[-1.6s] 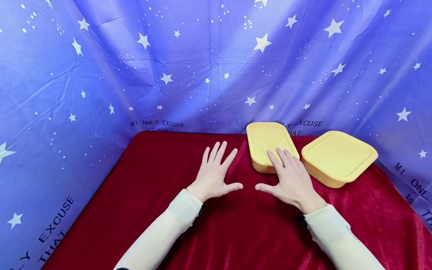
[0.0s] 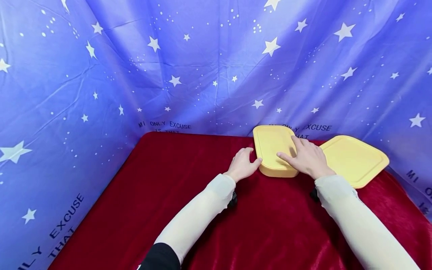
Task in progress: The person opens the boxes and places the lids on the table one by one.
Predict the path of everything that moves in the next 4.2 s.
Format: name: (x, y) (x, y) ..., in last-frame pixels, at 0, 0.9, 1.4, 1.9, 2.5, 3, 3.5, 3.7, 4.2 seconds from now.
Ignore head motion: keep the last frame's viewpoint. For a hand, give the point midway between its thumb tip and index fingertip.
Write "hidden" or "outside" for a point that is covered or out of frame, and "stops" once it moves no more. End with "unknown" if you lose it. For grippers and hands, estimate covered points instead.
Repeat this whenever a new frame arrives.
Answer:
right hand: (292, 145) (302, 152) (306, 156) (306, 156) (306, 155) (303, 155) (300, 156) (300, 152) (301, 150)

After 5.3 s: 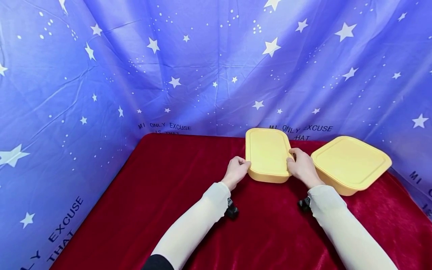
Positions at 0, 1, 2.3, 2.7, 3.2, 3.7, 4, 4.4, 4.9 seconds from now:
yellow lidded box: (269, 154) (263, 155) (258, 155) (256, 155) (253, 156) (251, 156) (250, 156) (248, 155) (246, 156)
left hand: (253, 165) (247, 165) (242, 165) (240, 165) (238, 165) (236, 165) (235, 165) (233, 165) (230, 165)
right hand: (296, 154) (290, 154) (285, 155) (283, 154) (280, 155) (278, 155) (277, 155) (275, 155) (273, 154)

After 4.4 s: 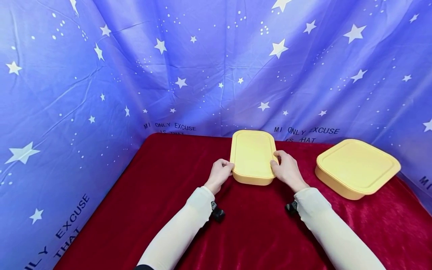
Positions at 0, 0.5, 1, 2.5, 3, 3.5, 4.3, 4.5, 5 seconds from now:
yellow lidded box: (253, 157) (251, 157) (249, 157) (247, 157) (245, 157) (243, 157) (240, 156) stops
left hand: (237, 166) (235, 166) (234, 166) (231, 166) (230, 166) (228, 166) (224, 166) stops
right hand: (281, 156) (278, 156) (276, 156) (273, 157) (272, 157) (270, 157) (266, 156) stops

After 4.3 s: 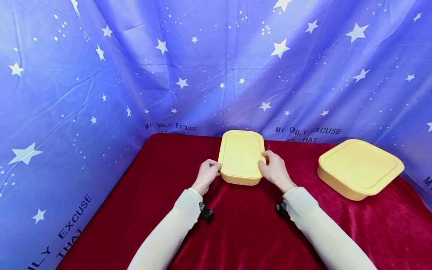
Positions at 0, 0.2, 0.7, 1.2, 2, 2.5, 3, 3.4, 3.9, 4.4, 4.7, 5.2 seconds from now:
yellow lidded box: (242, 157) (240, 157) (239, 157) (238, 156) (236, 156) (233, 156) (231, 156) (230, 156) (229, 156) (228, 156) stops
left hand: (226, 166) (225, 166) (224, 165) (222, 166) (220, 165) (217, 165) (215, 165) (214, 165) (213, 165) (211, 165) stops
right hand: (268, 157) (267, 157) (265, 156) (263, 156) (260, 156) (258, 156) (256, 155) (255, 156) (254, 155) (252, 156) stops

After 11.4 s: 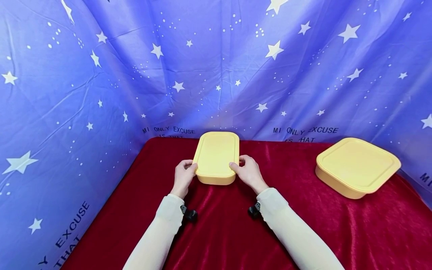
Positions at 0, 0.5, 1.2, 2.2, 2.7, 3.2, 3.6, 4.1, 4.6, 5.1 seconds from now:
left hand: (201, 164) (201, 164) (201, 163) (201, 163) (201, 163) (202, 163) (202, 163) (202, 161) (208, 162) (214, 163)

